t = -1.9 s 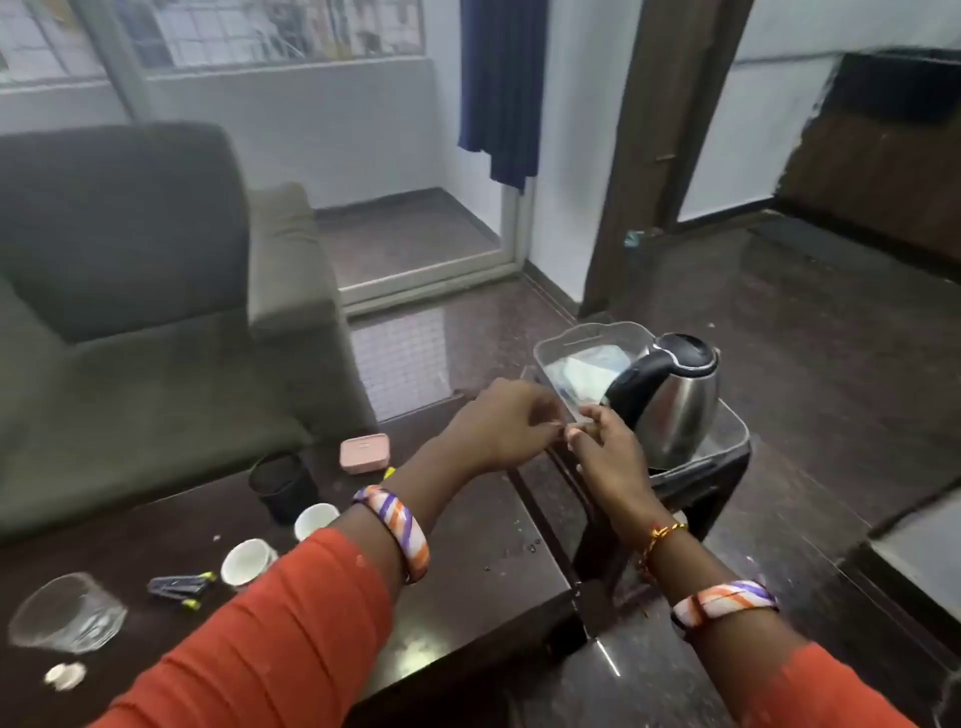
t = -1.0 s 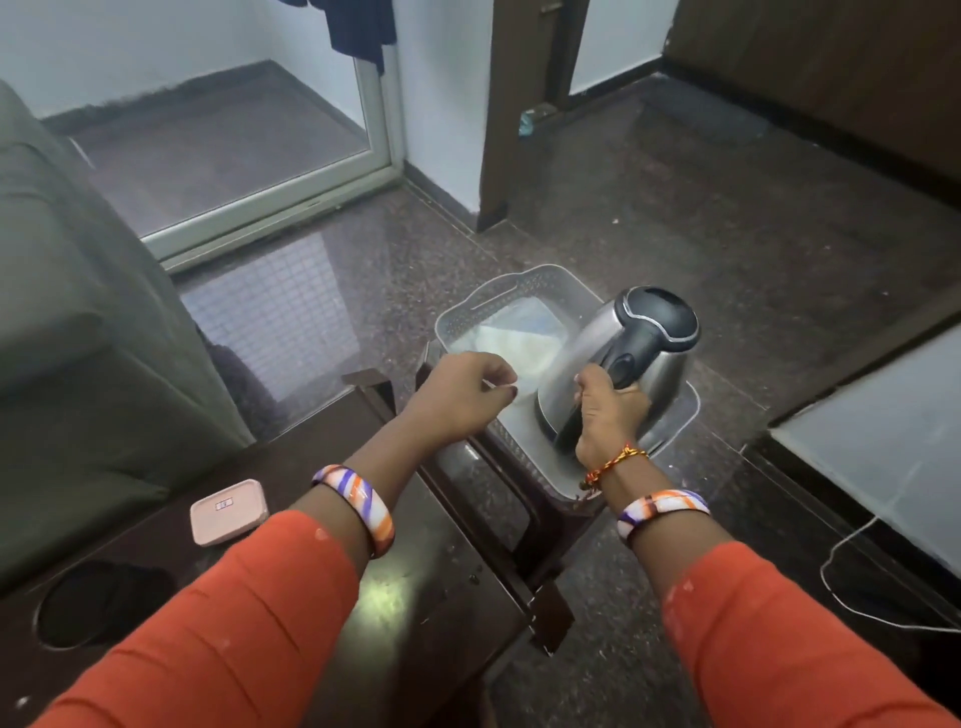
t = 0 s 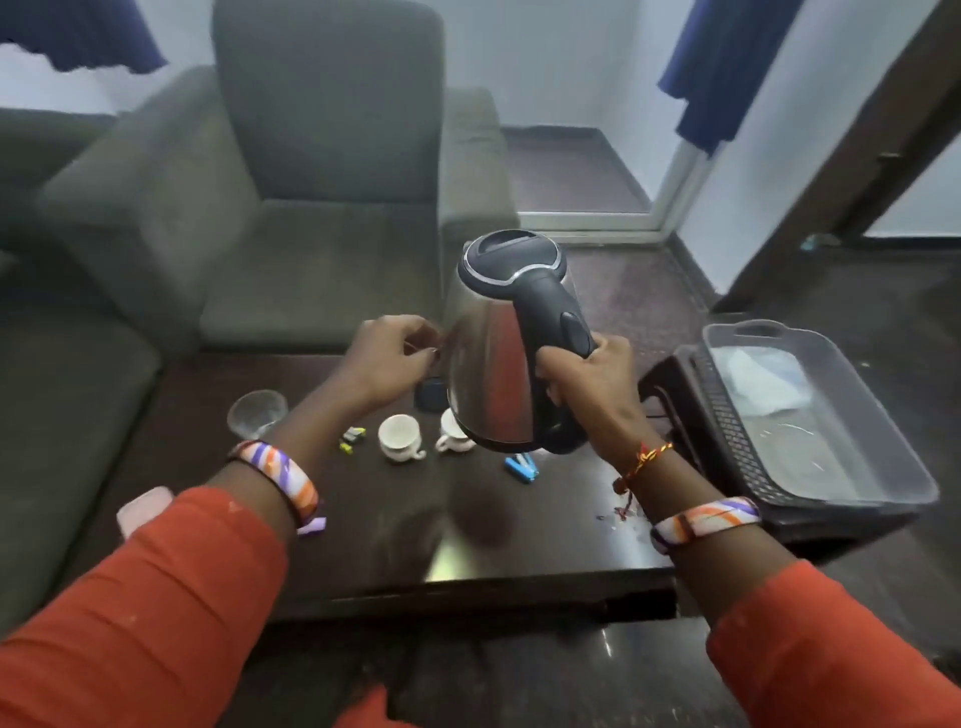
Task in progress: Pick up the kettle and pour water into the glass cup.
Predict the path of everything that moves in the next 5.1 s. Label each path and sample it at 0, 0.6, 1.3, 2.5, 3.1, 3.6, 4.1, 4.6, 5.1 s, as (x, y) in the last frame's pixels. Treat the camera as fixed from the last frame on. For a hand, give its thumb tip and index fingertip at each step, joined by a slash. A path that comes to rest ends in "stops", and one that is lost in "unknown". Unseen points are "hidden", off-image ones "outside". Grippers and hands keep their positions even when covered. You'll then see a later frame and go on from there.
steel electric kettle: (510, 342) (192, 381) (186, 397) (175, 388) (187, 385) stops
left hand: (429, 351)/(439, 341) (166, 397)/(180, 391) (164, 407)/(180, 403) (166, 408)/(182, 404) (186, 420)/(198, 417) (195, 419)/(207, 415) (196, 424)/(206, 421) (197, 432)/(194, 418) (198, 433)/(204, 418)
right hand: (536, 362)/(550, 376) (262, 354)/(280, 365) (247, 360)/(261, 360) (221, 350)/(242, 350) stops

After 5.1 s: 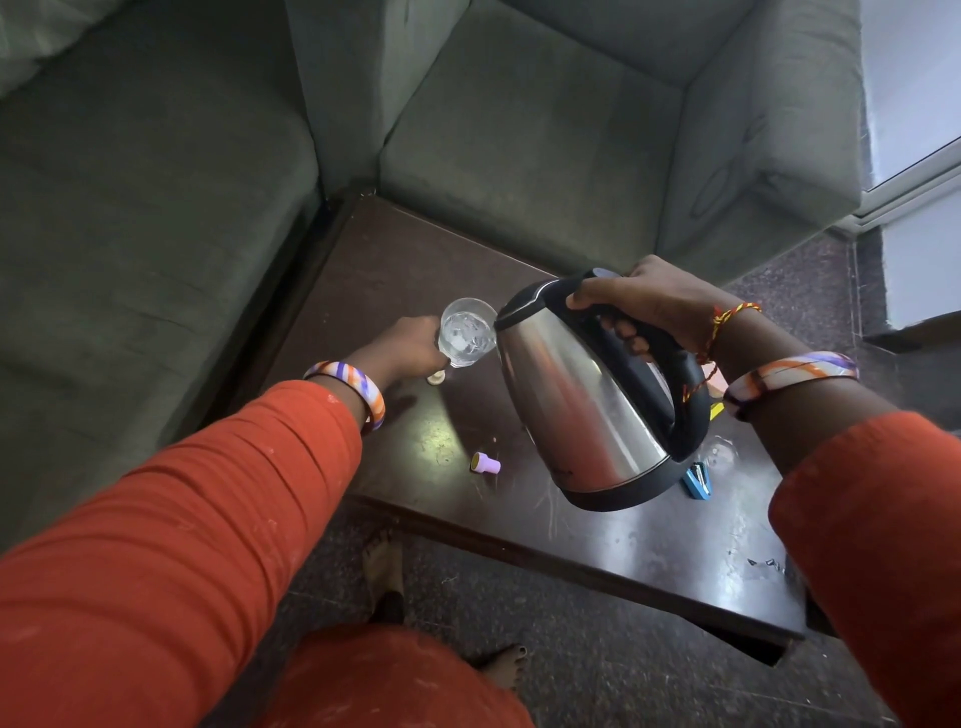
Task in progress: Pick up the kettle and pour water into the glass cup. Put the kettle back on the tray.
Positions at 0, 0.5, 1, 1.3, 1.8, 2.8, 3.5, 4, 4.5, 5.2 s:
steel electric kettle: (592, 390) (593, 393) (590, 410) (580, 399) (567, 384) (623, 421) outside outside outside outside
left hand: (447, 357)/(441, 330) (448, 359)/(443, 344) (442, 365)/(439, 352) (442, 367)/(438, 353) (448, 376)/(447, 351) (554, 357)/(559, 340) outside outside outside outside
right hand: (567, 302)/(601, 321) (571, 299)/(606, 323) (573, 321)/(607, 343) (560, 310)/(594, 333) (540, 295)/(571, 317) (749, 438)/(748, 461) outside outside outside outside

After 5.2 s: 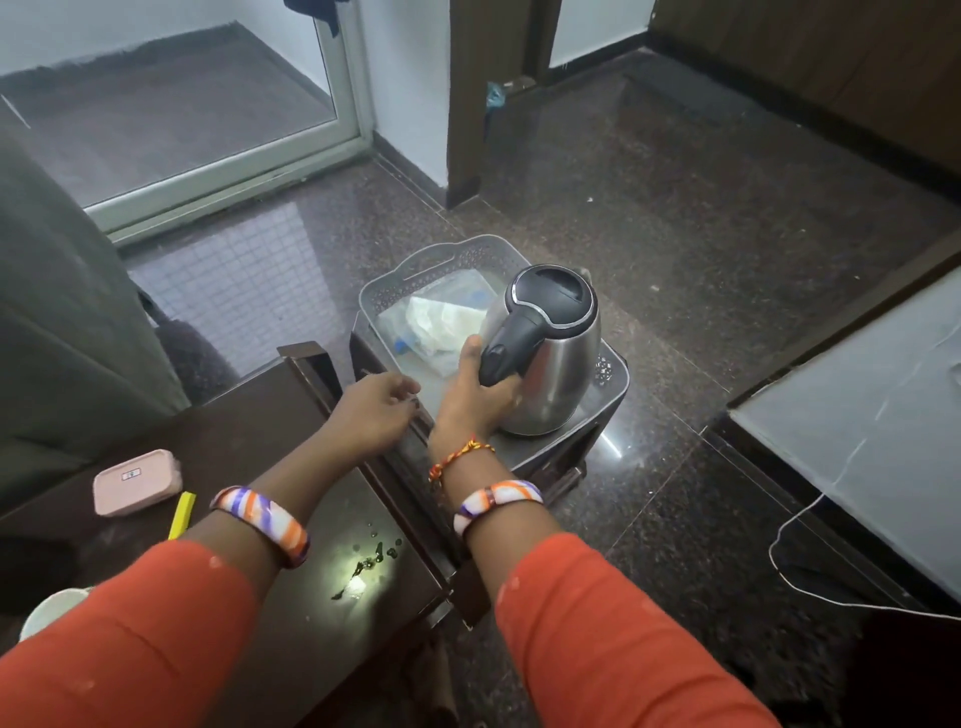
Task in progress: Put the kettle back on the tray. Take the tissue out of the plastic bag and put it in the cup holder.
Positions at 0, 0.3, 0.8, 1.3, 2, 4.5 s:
clear zip bag with blue seal: (437, 320) (437, 320) (437, 320) (453, 306) (336, 231) outside
white tissue: (443, 324) (443, 324) (443, 324) (445, 311) (320, 254) outside
left hand: (410, 400)/(420, 391) (366, 417)/(378, 408) (332, 336)/(350, 326) (308, 314)/(327, 311) (242, 308)/(255, 314) unknown
right hand: (470, 333)/(486, 364) (455, 387)/(438, 416) (394, 314)/(393, 284) (416, 326)/(436, 320) (341, 260)/(331, 243) outside

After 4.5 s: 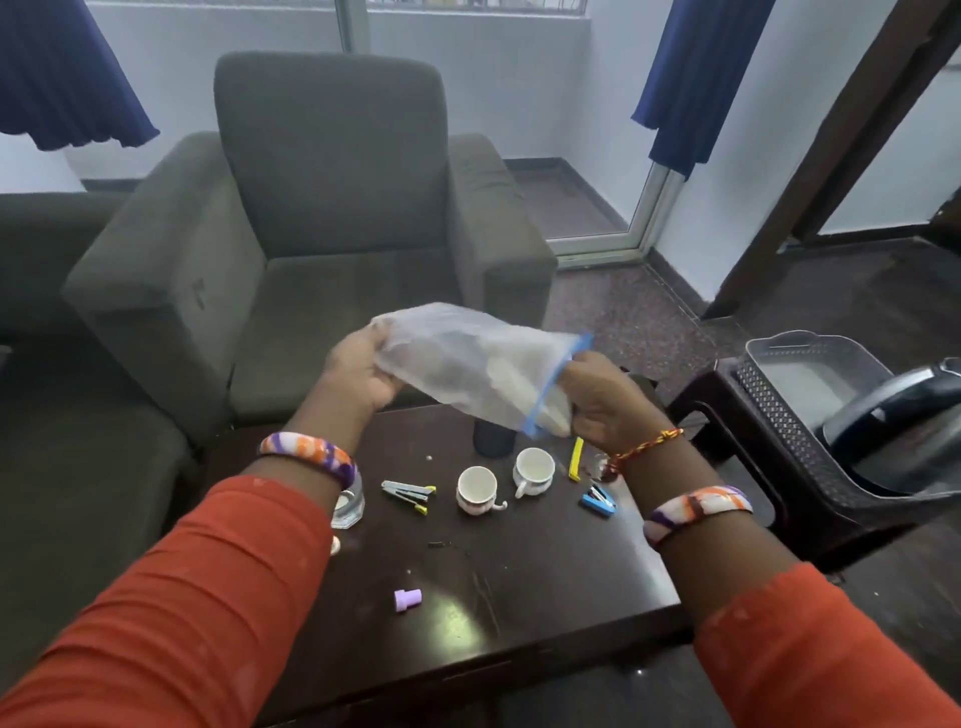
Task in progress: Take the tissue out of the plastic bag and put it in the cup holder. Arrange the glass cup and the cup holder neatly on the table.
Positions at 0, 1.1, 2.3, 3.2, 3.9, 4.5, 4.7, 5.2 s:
clear glass cup: (348, 503) (348, 503) (348, 503) (348, 503) (339, 482) (409, 413) (417, 413) (413, 420)
clear zip bag with blue seal: (478, 365) (665, 465) (638, 480) stops
white tissue: (529, 390) (729, 495) (506, 385) (494, 405) (494, 405) (494, 405) (494, 405) (470, 401)
black mesh cup holder: (494, 437) (494, 437) (494, 437) (494, 437) (494, 437) (494, 437) (494, 437) (474, 428)
left hand: (391, 323)/(408, 317) (645, 435)/(628, 432) (517, 393)/(510, 380) (354, 521)/(272, 502) (359, 491)/(315, 462) (425, 427)/(390, 394) (435, 423)/(400, 395) (432, 428)/(397, 399)
right hand: (520, 361)/(509, 350) (718, 486)/(719, 483) (510, 403)/(506, 389) (392, 501)/(383, 468) (380, 490)/(374, 460) (485, 422)/(478, 399) (526, 429)/(534, 406) (496, 417)/(484, 401)

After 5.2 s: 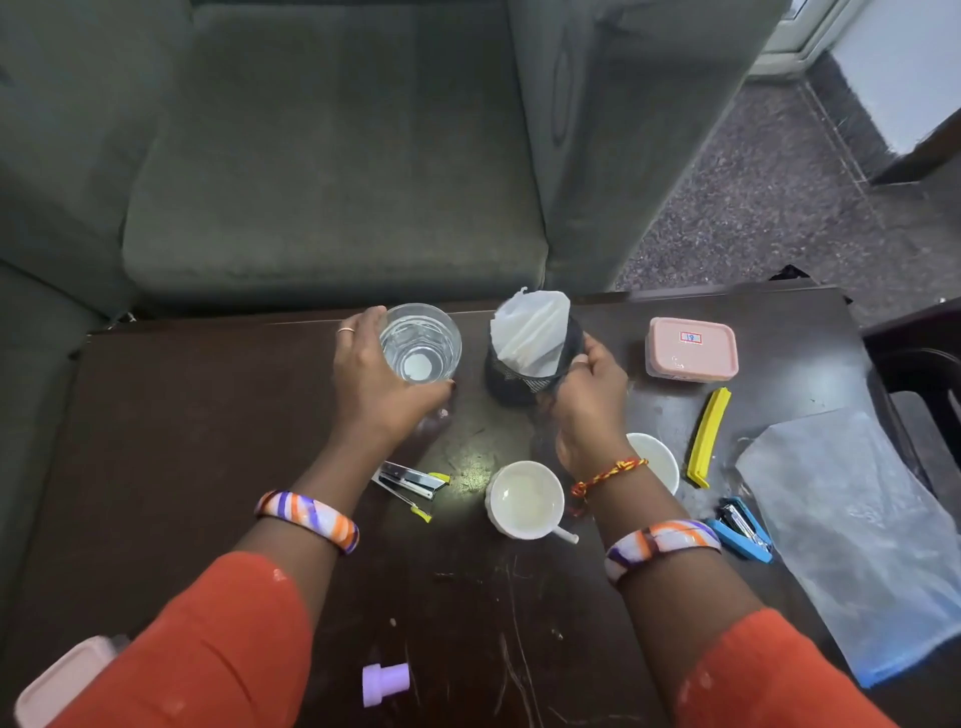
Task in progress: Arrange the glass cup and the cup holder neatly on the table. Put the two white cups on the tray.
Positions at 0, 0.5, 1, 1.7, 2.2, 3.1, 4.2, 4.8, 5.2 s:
clear glass cup: (419, 347) (412, 347) (406, 363) stops
clear zip bag with blue seal: (851, 533) (851, 533) (851, 533) (851, 533) (848, 516) (824, 457) (877, 449) (873, 474) (873, 474)
white tissue: (530, 332) (496, 327) stops
black mesh cup holder: (529, 372) (497, 369) (500, 361) stops
white cup: (526, 500) (526, 500) (526, 500) (526, 500) (526, 500) (526, 500) (526, 500) (526, 500) (549, 508)
white cup: (653, 462) (653, 462) (653, 462) (653, 462) (653, 462) (653, 462) (653, 462) (653, 462) (649, 497)
left hand: (449, 384)/(387, 311) (440, 381)/(374, 307) (476, 437)/(409, 372) (850, 699)/(881, 552) (791, 566)/(819, 545) (792, 460)/(754, 434) (847, 486)/(824, 422) (587, 542)/(529, 442) (570, 534)/(556, 460)
right hand: (574, 360)/(555, 329) (542, 355)/(529, 331) (602, 427)/(592, 385) outside outside (911, 454)/(936, 411) (886, 482)/(858, 427) (652, 502)/(607, 433) (649, 515)/(626, 454)

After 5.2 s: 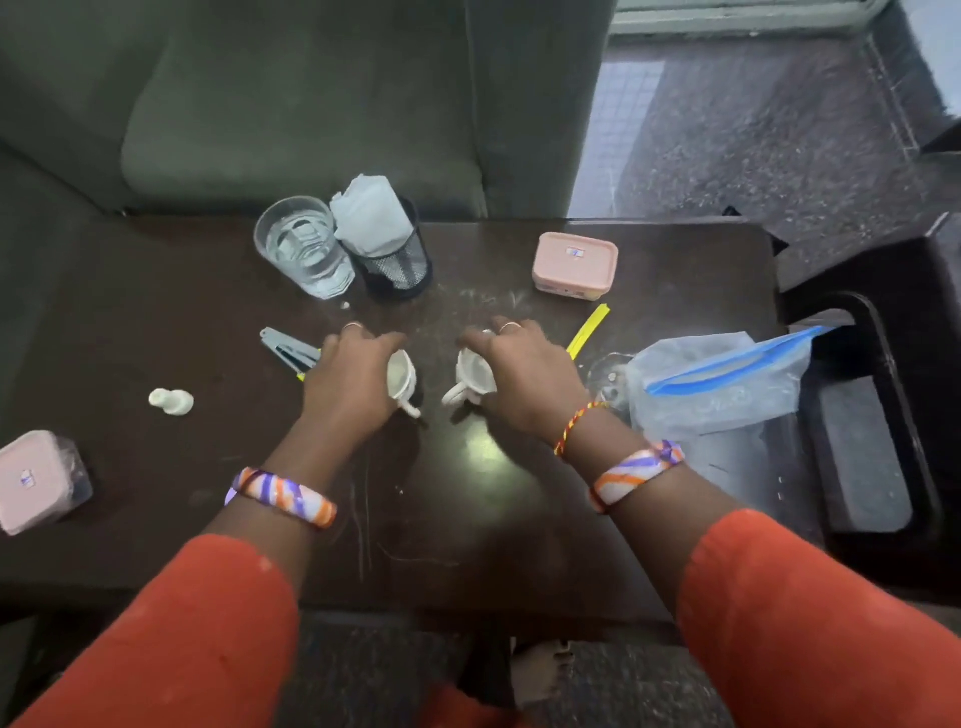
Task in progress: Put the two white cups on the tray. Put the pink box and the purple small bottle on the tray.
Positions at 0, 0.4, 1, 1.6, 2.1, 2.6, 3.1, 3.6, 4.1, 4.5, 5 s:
white cup: (395, 377) (757, 252) outside outside outside outside hidden hidden hidden hidden hidden
white cup: (478, 374) (882, 265) outside outside outside outside hidden hidden hidden hidden hidden
pink lidded box: (36, 480) (36, 480) (36, 480) (36, 480) (36, 480) (36, 480) (36, 480) (36, 480) (36, 476) (109, 516) (210, 511)
small purple bottle: (251, 498) (251, 498) (251, 498) (251, 498) (251, 498) (251, 498) (251, 498) (251, 498) (251, 498) (251, 498) (355, 453)
left hand: (402, 395)/(405, 335) (762, 301)/(767, 200) outside outside outside outside (530, 426)/(524, 387) (92, 549)/(37, 533) (73, 455)/outside (134, 504)/(103, 462) (246, 506)/(200, 455)
right hand: (468, 384)/(460, 332) (858, 286)/(885, 195) outside outside outside outside (629, 421)/(602, 397) (241, 550)/(202, 491) (145, 416)/(147, 403) (188, 440)/(202, 443) (334, 444)/(353, 439)

